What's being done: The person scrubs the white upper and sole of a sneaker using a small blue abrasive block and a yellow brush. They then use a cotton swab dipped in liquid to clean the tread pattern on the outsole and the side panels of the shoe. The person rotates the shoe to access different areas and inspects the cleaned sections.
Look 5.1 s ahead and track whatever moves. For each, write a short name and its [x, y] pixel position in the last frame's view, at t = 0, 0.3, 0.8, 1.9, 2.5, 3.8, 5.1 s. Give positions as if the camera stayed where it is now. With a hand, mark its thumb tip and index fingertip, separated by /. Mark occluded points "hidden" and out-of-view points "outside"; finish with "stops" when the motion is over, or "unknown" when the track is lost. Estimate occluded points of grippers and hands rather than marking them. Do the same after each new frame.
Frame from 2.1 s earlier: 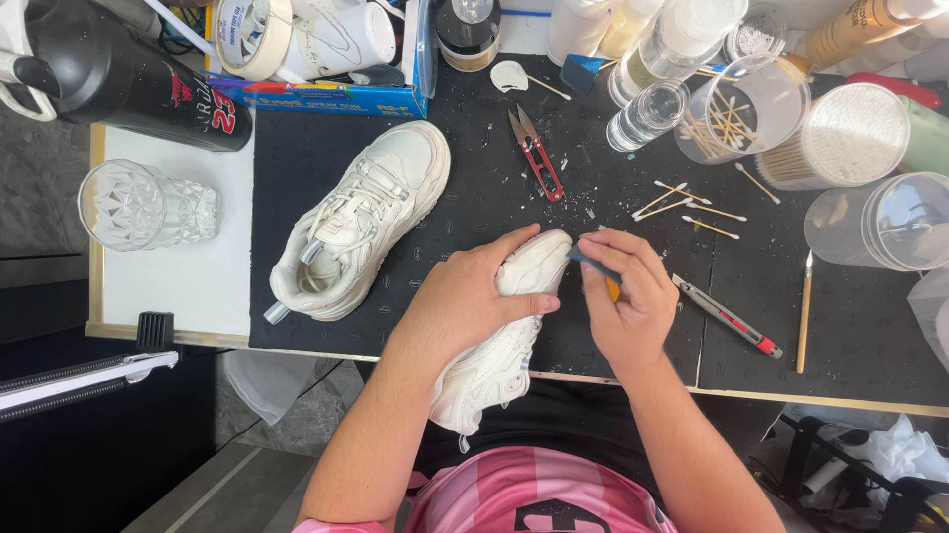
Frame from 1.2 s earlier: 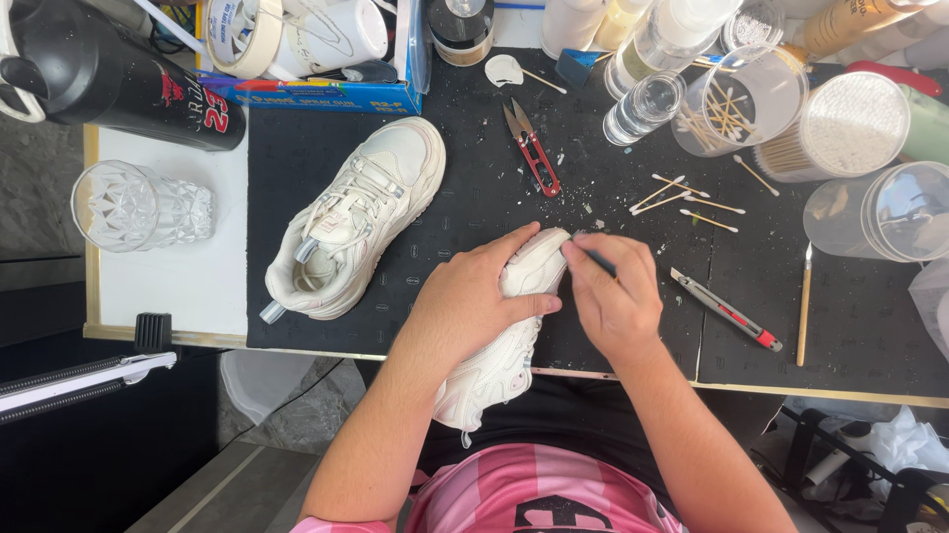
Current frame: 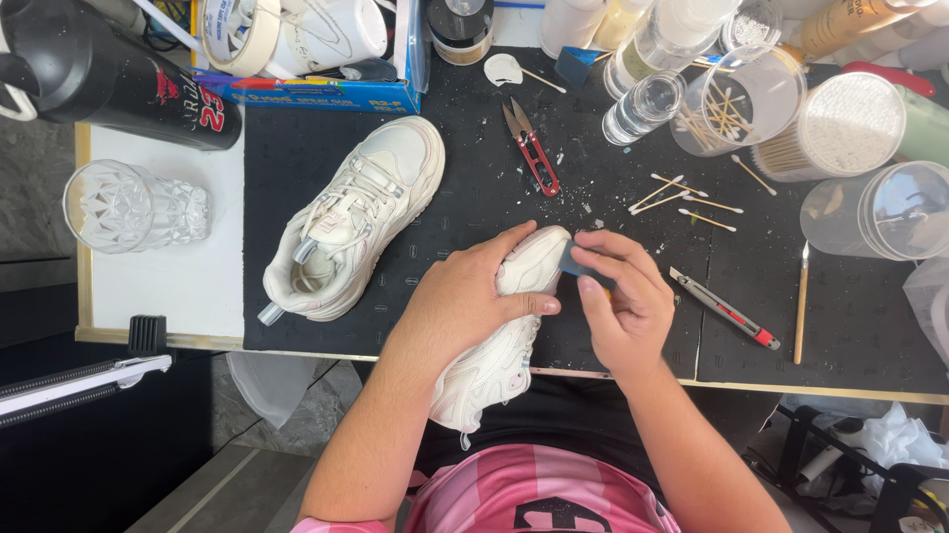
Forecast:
white sneaker: [497, 335] [508, 339] [511, 339] [512, 341] [511, 340] [509, 341] [528, 346]
blue-gray abrasive block: [583, 265] [589, 270] [593, 273] [598, 276] [586, 290] [597, 273] [624, 287]
left hand: [562, 318]/[530, 226] [574, 322]/[539, 228] [572, 320]/[541, 229] [573, 324]/[539, 232] [570, 325]/[538, 231] [570, 322]/[537, 230] [519, 256]/[565, 245]
right hand: [582, 275]/[579, 255] [592, 257]/[596, 241] [586, 263]/[585, 253] [577, 263]/[577, 257] [567, 278]/[569, 274] [580, 260]/[579, 256] [621, 289]/[626, 270]

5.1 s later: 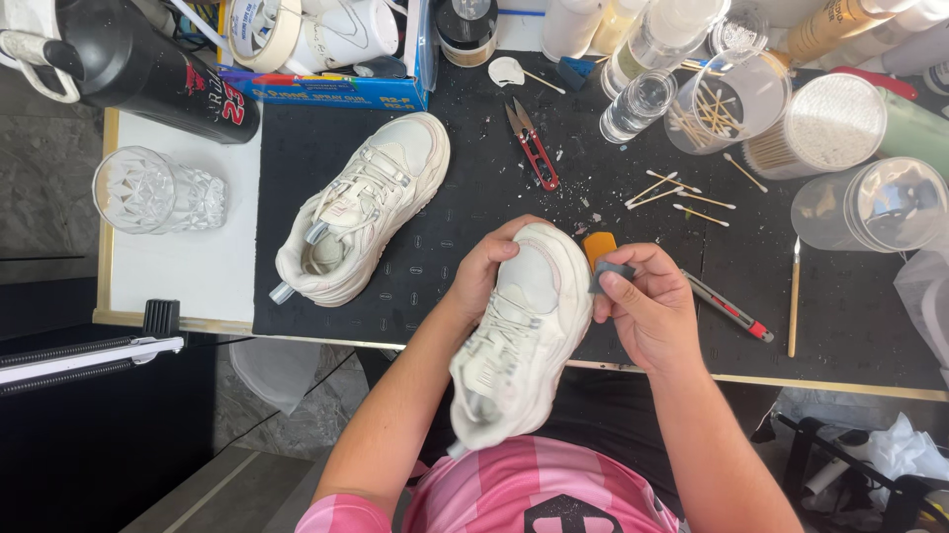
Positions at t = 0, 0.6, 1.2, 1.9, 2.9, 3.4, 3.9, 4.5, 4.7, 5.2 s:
white sneaker: [522, 333] [528, 358] [472, 322] [460, 302] stops
blue-gray abrasive block: [612, 274] [624, 292] [596, 262] [583, 247] hidden hidden hidden hidden hidden [558, 247]
left hand: [511, 246]/[555, 237] [580, 366]/[568, 238] [520, 319]/[527, 225] [520, 315]/[520, 230] [538, 318]/[500, 237] stops
right hand: [610, 276]/[613, 258] [622, 289]/[620, 277] [593, 275]/[595, 246] [584, 254]/[579, 234] [576, 254]/[570, 240] [577, 254]/[569, 245] [574, 254]/[566, 247] [579, 247]/[573, 238] [567, 269]/[562, 260] [568, 258]/[561, 255]

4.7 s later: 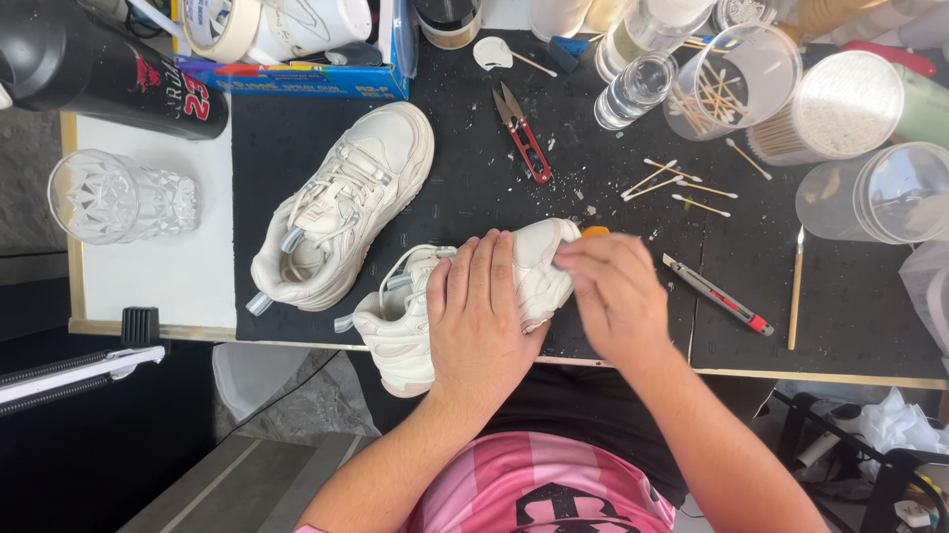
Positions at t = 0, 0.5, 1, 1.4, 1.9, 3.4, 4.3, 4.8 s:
white sneaker: [461, 303] [458, 305] [460, 307] [459, 304] [462, 304] [486, 349] [594, 427] [593, 417]
blue-gray abrasive block: hidden [563, 246] [567, 248] [570, 249] [574, 250] [671, 278] [675, 304] [629, 384]
left hand: [538, 313]/[501, 234] [536, 318]/[501, 238] [539, 319]/[502, 238] [538, 317]/[500, 235] [541, 319]/[504, 234] [570, 298]/[573, 245] [586, 441]/[618, 346] [571, 437]/[612, 342]
right hand: [571, 269]/[565, 261] [572, 257]/[565, 255] [573, 257]/[568, 248] [575, 263]/[566, 259] [576, 261]/[575, 255] [651, 270]/[666, 261] [670, 297]/[679, 292] [627, 383]/[630, 378]

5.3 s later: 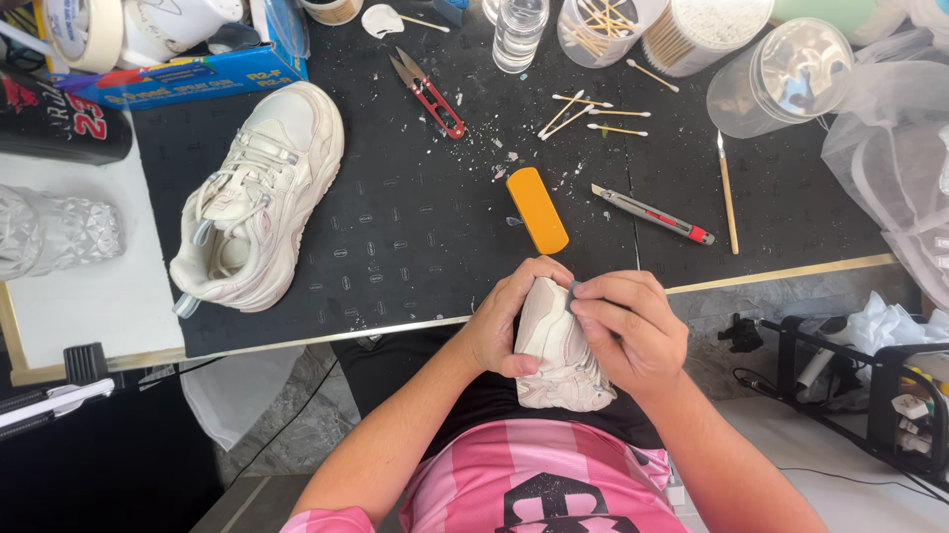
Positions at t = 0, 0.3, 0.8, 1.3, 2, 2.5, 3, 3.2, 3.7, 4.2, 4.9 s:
white sneaker: [560, 351] [556, 351] [553, 348] [555, 345] [575, 336] [573, 344] stops
blue-gray abrasive block: [578, 296] [574, 316] [583, 330] [591, 320] [618, 224] [620, 175] [685, 153] stops
gray and red utility knife: [652, 215] [652, 215] [652, 215] [652, 215] [644, 215] [652, 176] [679, 260] [662, 252] [611, 277] [608, 276] [645, 278]
left hand: [537, 371]/[565, 283] [538, 367]/[567, 282] [542, 360]/[568, 277] [548, 360]/[568, 274] [594, 354]/[586, 257] [595, 332]/[592, 278] [588, 333]/[586, 279] [588, 331]/[586, 277] [586, 333]/[582, 274] [583, 335]/[582, 276] [588, 343]/[584, 281]
right hand: [576, 309]/[581, 302] [572, 331]/[575, 324] [568, 339]/[566, 330] [580, 327]/[582, 323] [623, 225]/[631, 197] [623, 182]/[660, 172] [636, 261]/[638, 247] [619, 260]/[630, 235] [605, 291]/[595, 264] [618, 287]/[597, 258] [578, 325]/[599, 279]

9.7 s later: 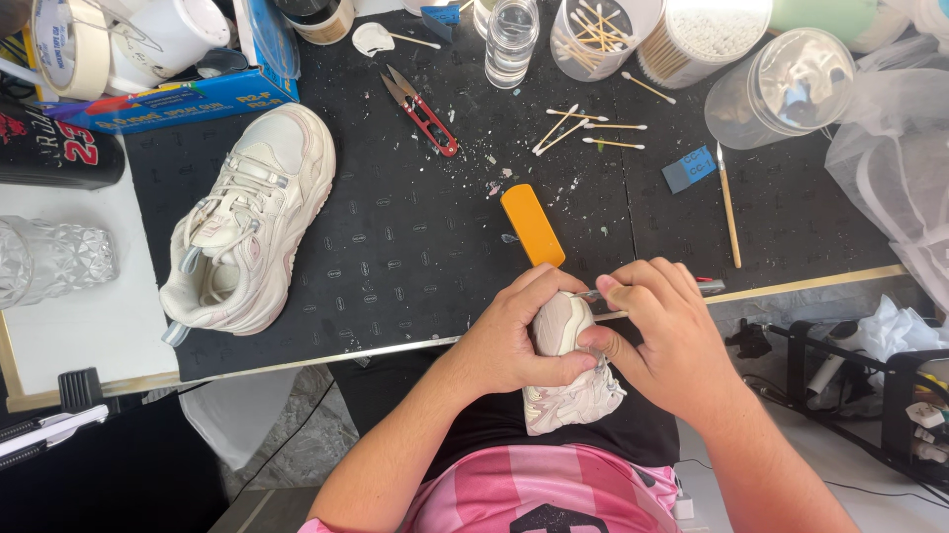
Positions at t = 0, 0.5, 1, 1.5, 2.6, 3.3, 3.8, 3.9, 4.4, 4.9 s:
white sneaker: [568, 366] [567, 369] [568, 369] [566, 368] [513, 363] [523, 367] [564, 364] [562, 365] [569, 351] [476, 333]
blue-gray abrasive block: [688, 169] [688, 169] [688, 169] [688, 169] [690, 165] [630, 214] [603, 303] [607, 299] [617, 301] [559, 254]
gray and red utility knife: [648, 292] [647, 304] [650, 303] [640, 312] [648, 243] [648, 243] [648, 243] [648, 243] [648, 243] hidden
left hand: [589, 369]/[586, 301] [588, 373]/[589, 305] [589, 374]/[588, 308] [581, 371]/[584, 308] [462, 261]/[508, 265] [509, 328]/[521, 267] [581, 322]/[555, 257] [586, 320]/[549, 250] [563, 337]/[565, 268] [436, 267]/[478, 240]
right hand: [583, 339]/[606, 286] [576, 344]/[600, 301] [580, 346]/[603, 302] [579, 342]/[603, 310] [679, 193]/[706, 163] [618, 240]/[647, 214] [588, 298]/[601, 292] [593, 298]/[603, 290] [598, 302]/[596, 287] [567, 240]/[563, 228]

